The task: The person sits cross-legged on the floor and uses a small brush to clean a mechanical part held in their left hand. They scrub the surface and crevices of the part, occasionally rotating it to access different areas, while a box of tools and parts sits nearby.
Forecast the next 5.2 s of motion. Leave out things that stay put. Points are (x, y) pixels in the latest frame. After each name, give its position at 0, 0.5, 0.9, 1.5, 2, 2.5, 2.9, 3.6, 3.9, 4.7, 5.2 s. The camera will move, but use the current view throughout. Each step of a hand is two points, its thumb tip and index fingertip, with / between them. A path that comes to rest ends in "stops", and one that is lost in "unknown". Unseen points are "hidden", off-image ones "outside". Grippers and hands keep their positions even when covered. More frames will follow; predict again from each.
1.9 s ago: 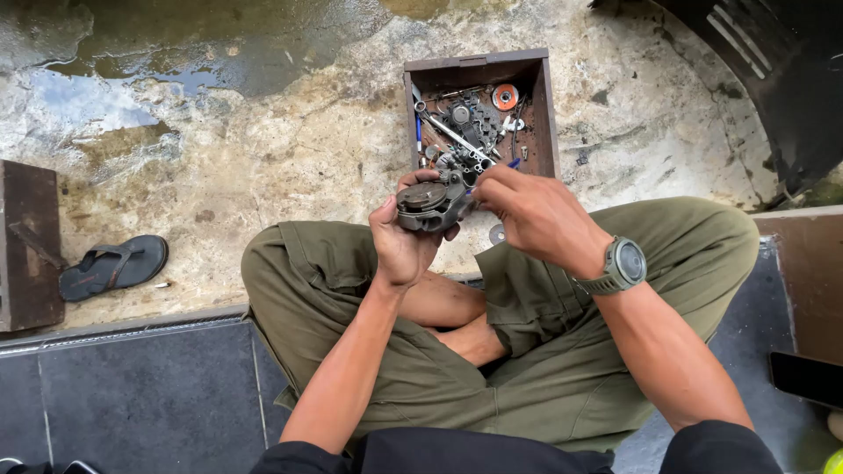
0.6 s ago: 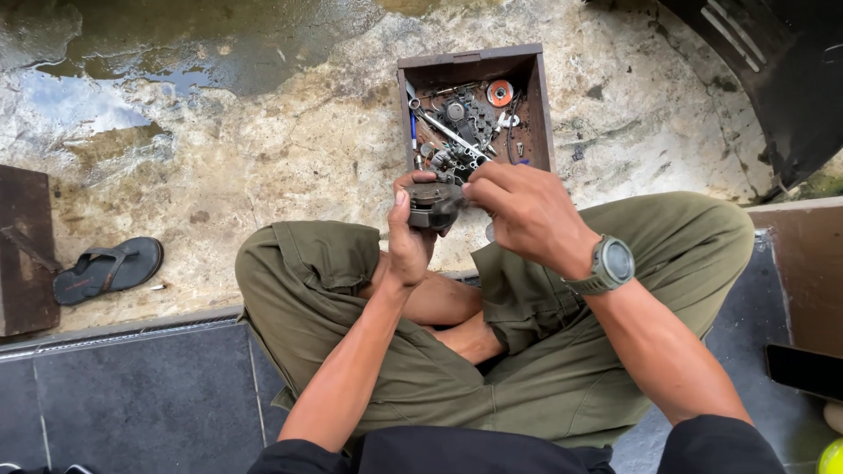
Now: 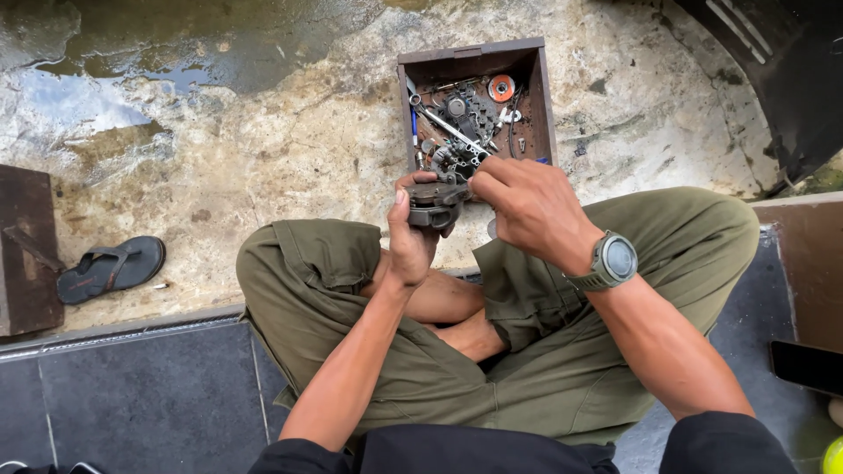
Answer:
blue-handled toothbrush: (466, 192) (463, 196) (469, 191) (480, 178) (476, 194) (478, 189) (581, 133) (472, 191) (479, 178) (586, 157) (488, 166)
left hand: (397, 194)/(428, 176) (395, 195)/(427, 175) (394, 196)/(425, 176) (386, 194)/(421, 174) (388, 197)/(420, 172) (392, 195)/(427, 175) (395, 193)/(432, 176) (375, 188)/(414, 169) (374, 195)/(414, 175) (384, 200)/(413, 169) (377, 197)/(409, 167)
right hand: (497, 181)/(481, 197) (498, 182)/(483, 202) (505, 183)/(487, 197) (513, 172)/(497, 184) (502, 183)/(489, 203) (512, 181)/(490, 195) (524, 171)/(499, 180) (495, 184)/(489, 197) (493, 175)/(496, 183) (505, 171)/(497, 179) (502, 167)/(504, 179)

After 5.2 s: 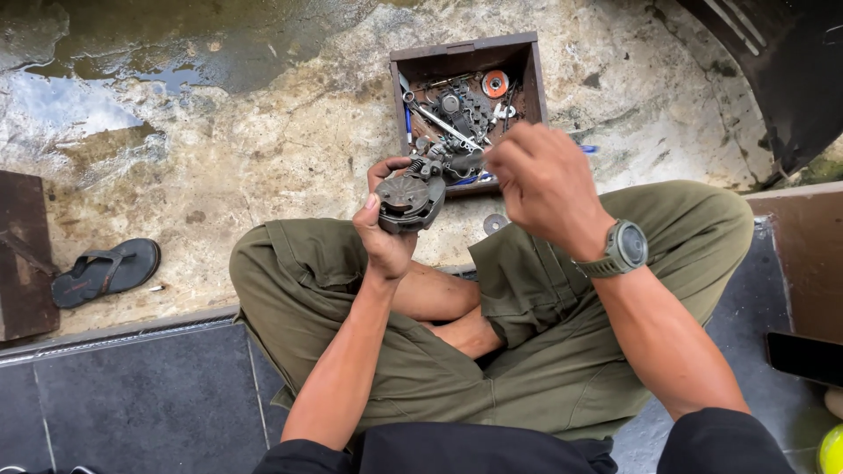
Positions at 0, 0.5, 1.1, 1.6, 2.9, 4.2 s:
grey metal brake caliper: (410, 200) (412, 201) (410, 196) (414, 195) (429, 182) (430, 180)
blue-handled toothbrush: (479, 161) (590, 137) (463, 178) (451, 196) (470, 167) (472, 163)
left hand: (369, 194)/(401, 163) (369, 194)/(404, 165) (362, 186)/(412, 165) (365, 184)/(415, 163) (373, 170)/(444, 165) (401, 185)/(413, 161)
right hand: (494, 162)/(496, 173) (507, 144)/(503, 157) (495, 171)/(479, 180) (482, 186)/(464, 198) (504, 167)/(488, 176) (507, 164)/(492, 173)

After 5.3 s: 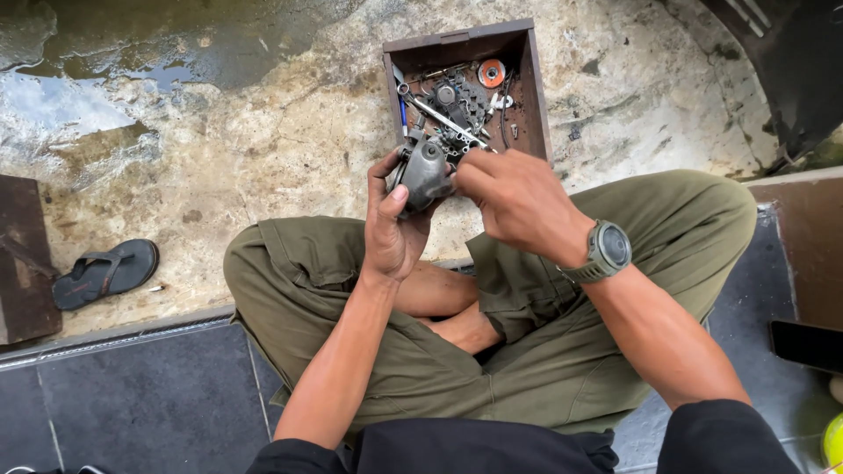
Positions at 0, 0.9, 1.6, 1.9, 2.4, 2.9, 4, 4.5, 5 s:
grey metal brake caliper: (423, 175) (415, 186) (427, 185) (426, 184) (425, 190) (431, 191) (443, 187) (441, 188) (435, 190)
blue-handled toothbrush: (450, 183) (455, 177) (510, 143) (517, 138) (470, 163) (522, 132) (522, 129) (535, 119) (518, 128)
left hand: (402, 186)/(398, 156) (385, 192)/(393, 161) (402, 194)/(405, 165) (401, 194)/(404, 162) (400, 203)/(406, 166) (407, 205)/(414, 170) (447, 218)/(430, 164) (454, 211)/(433, 161) (465, 212)/(433, 158)
right hand: (478, 179)/(469, 193) (488, 173)/(474, 186) (481, 173)/(468, 195) (487, 171)/(471, 190) (504, 154)/(488, 171) (509, 159)/(481, 178) (503, 148)/(480, 168) (509, 143)/(490, 156) (488, 164)/(469, 179)

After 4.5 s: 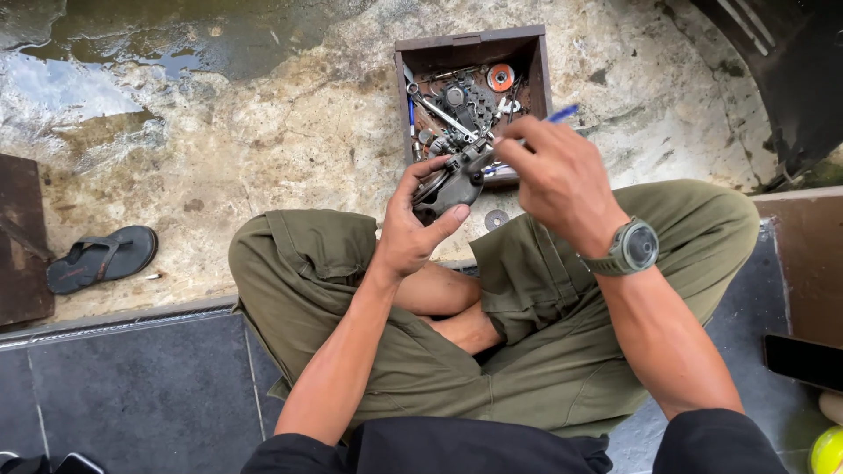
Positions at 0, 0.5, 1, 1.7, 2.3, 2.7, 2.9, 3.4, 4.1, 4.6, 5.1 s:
grey metal brake caliper: (450, 186) (445, 188) (445, 186) (455, 199) (443, 205) (437, 192) (436, 189) stops
blue-handled toothbrush: (548, 121) (531, 129) (568, 125) (565, 143) (568, 164) (528, 153) (529, 135) (507, 155) (525, 154) (530, 161) (545, 152)
left hand: (463, 209)/(444, 159) (474, 210)/(444, 156) (470, 207)/(439, 156) (483, 221)/(445, 164) (470, 224)/(435, 174) (463, 210)/(433, 162) (460, 204)/(429, 159) stops
right hand: (521, 144)/(502, 156) (499, 164)/(479, 177) (516, 156)/(499, 167) (528, 168)/(500, 183) (525, 179)/(493, 185) (506, 178)/(477, 185) (501, 162)/(485, 173) (480, 180)/(466, 192) (484, 174)/(468, 183) (485, 177)/(471, 191) (485, 168)/(481, 175)

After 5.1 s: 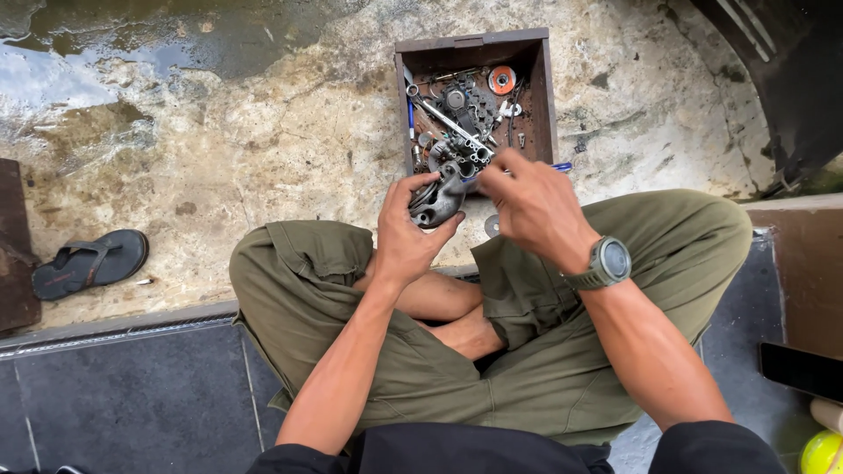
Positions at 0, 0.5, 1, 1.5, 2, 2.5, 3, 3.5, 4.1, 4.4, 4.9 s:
blue-handled toothbrush: (556, 169) (504, 171) (478, 185) (474, 178) hidden hidden hidden (469, 184) (464, 189) stops
right hand: (493, 183)/(489, 190) (475, 199)/(476, 205) (486, 183)/(490, 190) (480, 191)/(480, 195) (477, 198)/(475, 199) (479, 198)/(476, 201) (492, 183)/(491, 183) (475, 198)/(477, 201) stops

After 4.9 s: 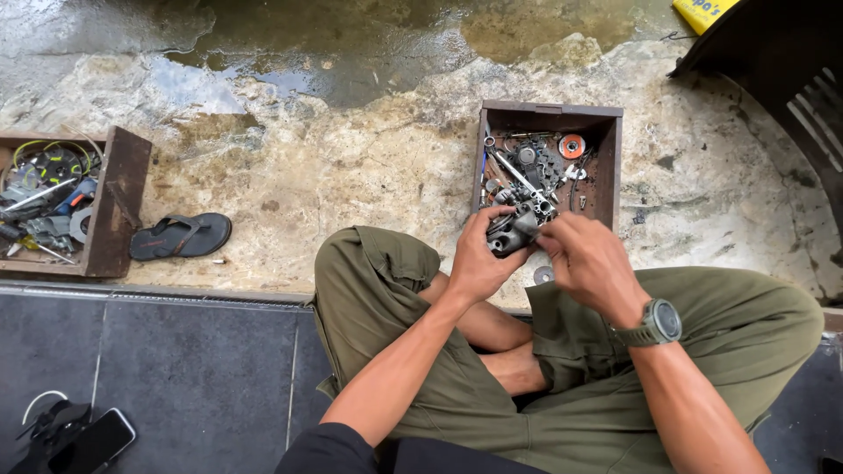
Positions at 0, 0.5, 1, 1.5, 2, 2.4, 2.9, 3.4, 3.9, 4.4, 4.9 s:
grey metal brake caliper: (512, 233) (509, 254) (489, 337) (540, 412) (475, 342) (470, 318) (472, 288) (470, 217) (467, 205) stops
blue-handled toothbrush: (533, 229) (537, 242) (519, 330) (604, 417) (660, 387) (663, 378) (626, 329) (601, 236) (500, 189) (503, 189) (573, 209)
left hand: (535, 248)/(512, 207) (540, 270)/(512, 218) (520, 363)/(483, 309) (580, 446)/(548, 377) (517, 363)/(470, 304) (509, 346)/(466, 283) (503, 313)/(469, 257) (495, 236)/(466, 193) (491, 217)/(465, 180) (487, 219)/(464, 184) (481, 217)/(458, 183)
right hand: (545, 238)/(545, 240) (543, 250)/(545, 251) (536, 340)/(532, 339) (607, 426)/(609, 413) (516, 350)/(523, 353) (521, 331)/(518, 337) (506, 304)/(508, 316) (501, 218)/(505, 224) (502, 195)/(505, 194) (503, 190)/(507, 190) (491, 209)/(493, 209)

